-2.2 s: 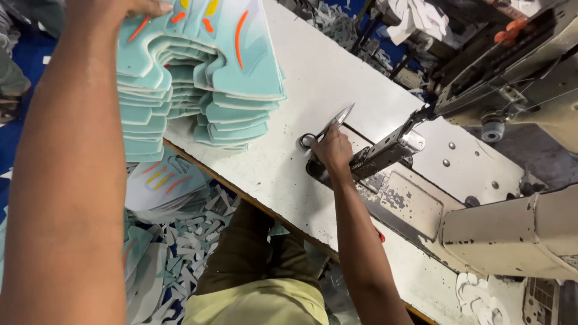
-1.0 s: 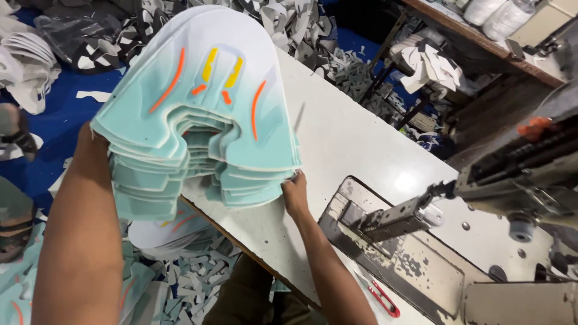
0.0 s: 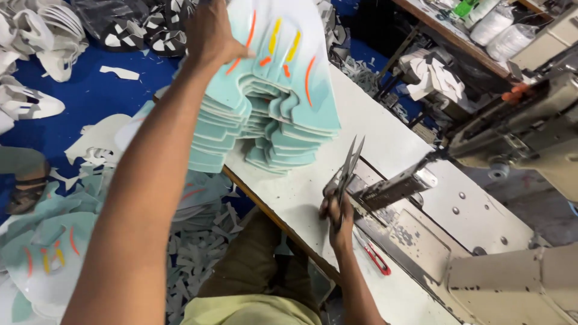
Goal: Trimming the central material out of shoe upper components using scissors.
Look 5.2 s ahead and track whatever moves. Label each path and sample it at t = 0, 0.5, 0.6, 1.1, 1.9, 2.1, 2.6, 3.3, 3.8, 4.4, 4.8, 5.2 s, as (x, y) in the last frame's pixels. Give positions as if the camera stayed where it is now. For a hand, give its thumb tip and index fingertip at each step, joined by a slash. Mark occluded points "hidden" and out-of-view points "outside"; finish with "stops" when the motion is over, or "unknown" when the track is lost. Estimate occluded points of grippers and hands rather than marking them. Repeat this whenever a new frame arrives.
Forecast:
large black-handled scissors: (344, 183) (301, 221) (300, 219) (302, 227) (294, 204) (297, 197) (300, 193) (306, 196) (305, 216) (304, 228) (300, 229) (300, 234)
teal and white shoe upper: (282, 47) (284, 178) (283, 175) (273, 155) (259, 154) (261, 154) (266, 151) (270, 153) (287, 165) (301, 179) (300, 185) (304, 192)
left hand: (250, 52)/(218, 6) (237, 178)/(239, 162) (236, 177)/(241, 163) (242, 182)/(247, 159) (245, 203)/(248, 189) (248, 204)/(251, 190) (253, 203)/(255, 187) (256, 207)/(259, 193) (255, 205)/(260, 187) (261, 195)/(264, 168) (256, 192)/(262, 169) (259, 198)/(265, 175)
right hand: (332, 203)/(328, 195) (299, 258)/(290, 233) (300, 258)/(289, 234) (291, 256)/(286, 240) (279, 266)/(276, 246) (284, 258)/(284, 239) (295, 245)/(291, 241) (293, 251)/(289, 248) (295, 237)/(289, 222) (288, 266)/(284, 247) (285, 269)/(283, 256) (286, 275)/(285, 267)

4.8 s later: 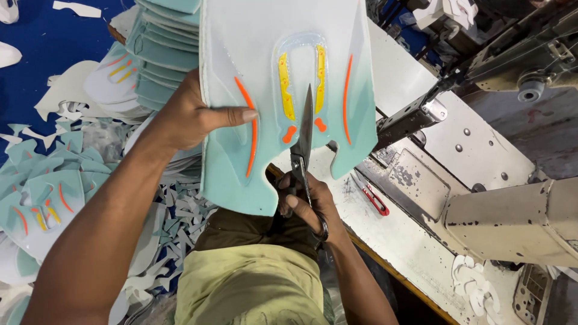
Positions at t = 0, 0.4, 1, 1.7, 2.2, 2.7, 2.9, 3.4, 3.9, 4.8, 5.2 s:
large black-handled scissors: (301, 161) (301, 164) (295, 171) (304, 158) (311, 130) (303, 132) (311, 126) (307, 145) (309, 134) (304, 124) (315, 119)
teal and white shoe upper: (302, 86) (307, 98) (295, 115) (302, 137) (303, 145) (312, 149) (321, 147) (323, 153) (324, 132) (328, 106) (324, 93)
left hand: (251, 119)/(256, 92) (256, 126)/(260, 100) (258, 121)/(264, 96) (275, 129)/(282, 107) (273, 125)/(275, 102) (278, 131)/(280, 98) (289, 141)/(281, 101) (260, 138)/(262, 103) (259, 149)/(260, 121) (276, 125)/(276, 94) (284, 112)/(278, 92)
right hand: (288, 199)/(284, 189) (289, 204)/(287, 198) (284, 202)/(286, 198) (289, 194)/(283, 181) (290, 192)/(289, 173) (295, 196)/(299, 176) (295, 189)/(300, 170) (294, 202)/(303, 179) (288, 199)/(285, 202) (309, 185)/(301, 181) (304, 181)/(297, 175)

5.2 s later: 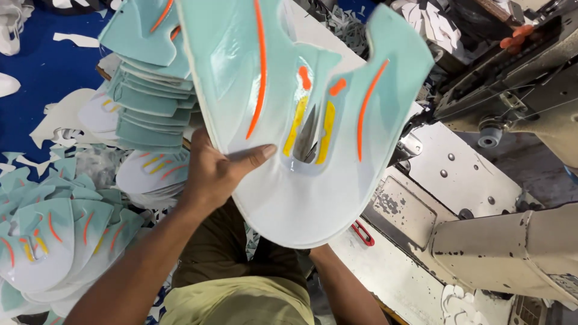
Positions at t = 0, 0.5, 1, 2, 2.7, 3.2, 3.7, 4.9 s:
large black-handled scissors: (306, 144) (306, 149) (302, 142) (300, 153) (312, 151) (296, 166) (295, 186) (290, 182)
teal and white shoe upper: (309, 131) (301, 133) (299, 139) (301, 169) (284, 191) (269, 191) hidden (24, 291)
teal and white shoe upper: (149, 27) (149, 27) (149, 27) (149, 27) (149, 27) (149, 27) (149, 27) (224, 93)
left hand: (271, 151)/(264, 131) (265, 145)/(258, 126) (265, 155)/(255, 130) (264, 178)/(258, 150) (247, 179)/(252, 138) (228, 180)/(234, 132) unknown
right hand: (296, 206)/(289, 200) (304, 201)/(295, 196) (309, 195)/(294, 187) (330, 204)/(319, 192) (324, 226)/(321, 209) (306, 225)/(310, 206) (284, 219)/(285, 212) (282, 223)/(276, 199)

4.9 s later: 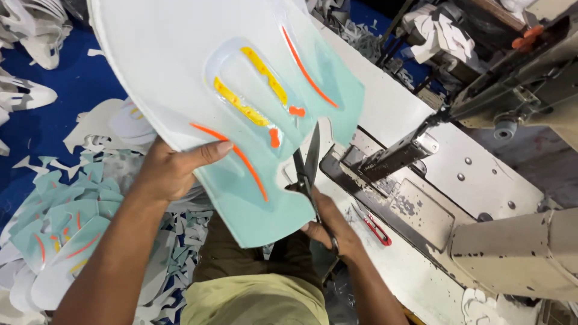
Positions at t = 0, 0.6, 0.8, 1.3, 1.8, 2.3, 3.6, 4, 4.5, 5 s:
large black-handled scissors: (305, 181) (317, 164) (316, 166) (317, 169) (317, 190) (310, 189) (311, 191) (316, 184) (324, 170) (316, 151)
teal and white shoe upper: (251, 90) (268, 94) (269, 96) (271, 105) (297, 118) (301, 128) (310, 148) (308, 167) (320, 175) (315, 178)
left hand: (224, 147)/(226, 123) (256, 155)/(258, 140) (256, 157)/(258, 143) (256, 163)/(259, 150) (257, 160)/(262, 139) (260, 150)/(264, 118) (268, 163)/(277, 131) (281, 157)/(282, 138) (292, 169)/(295, 149) (282, 154)/(282, 120)
right hand: (296, 220)/(291, 197) (302, 225)/(301, 213) (311, 220)/(306, 213) (309, 218)/(305, 215) (308, 230)/(302, 208) (301, 228)/(301, 219) (296, 219)/(297, 215) (299, 233)/(294, 201) (297, 220)/(301, 191) (292, 208)/(294, 183)

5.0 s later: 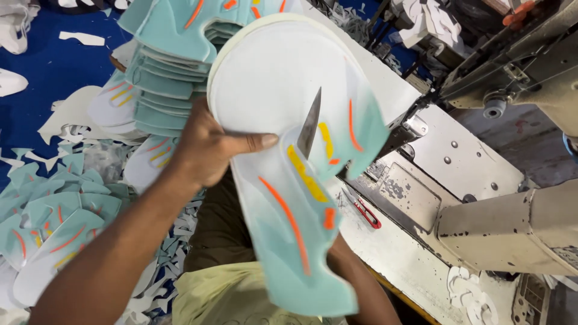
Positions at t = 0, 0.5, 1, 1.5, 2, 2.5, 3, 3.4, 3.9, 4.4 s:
large black-handled scissors: (306, 140) (307, 135) (301, 133) (312, 158) (306, 146) (304, 149) (308, 139) (306, 140) (306, 141) (312, 134)
teal and white shoe upper: (307, 161) (315, 149) (314, 141) (321, 159) (319, 145) (321, 148) (315, 127) (310, 126) stops
left hand: (273, 141)/(272, 106) (255, 145)/(248, 103) (253, 167)/(248, 144) (254, 149)/(255, 111) (253, 148)/(258, 117) (257, 157)/(259, 130) (270, 165)/(267, 143) (274, 148)/(266, 127) (268, 147)/(260, 125) (276, 144)/(266, 127)
right hand: (284, 197)/(285, 173) (277, 191)/(277, 178) (284, 201)/(277, 202) (291, 216)/(290, 206) (288, 210)/(287, 198) (294, 214)/(294, 203) (291, 208)/(288, 192) (297, 203)/(292, 188) (308, 205)/(302, 193) (317, 197)/(308, 186)

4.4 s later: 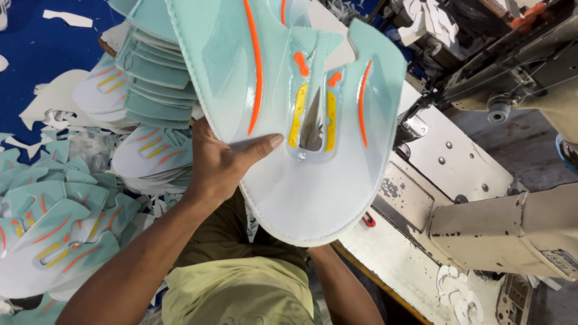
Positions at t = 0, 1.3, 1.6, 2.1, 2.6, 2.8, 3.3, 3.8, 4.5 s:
large black-handled scissors: (311, 128) (316, 133) (315, 137) (318, 147) (315, 147) (305, 155) (264, 192) (291, 180) (281, 165)
teal and white shoe upper: (312, 119) (317, 150) (317, 154) (301, 185) (287, 185) (274, 186) (255, 192) outside outside
teal and white shoe upper: (154, 18) (154, 18) (154, 18) (154, 18) (154, 18) (154, 18) (154, 18) (154, 18) outside
left hand: (279, 139)/(269, 121) (286, 170)/(279, 143) (284, 172)/(277, 140) (257, 179)/(263, 139) (257, 156)/(263, 129) (244, 157)/(247, 129) (214, 170)/(217, 134) (76, 49)/(54, 31) outside
right hand: (313, 192)/(304, 180) (342, 193)/(323, 177) (334, 187)/(319, 171) (319, 193)/(316, 178) (315, 215)/(315, 198) (302, 228)/(306, 205) (276, 220)/(277, 209) (283, 211)/(281, 205) (276, 203)/(268, 190)

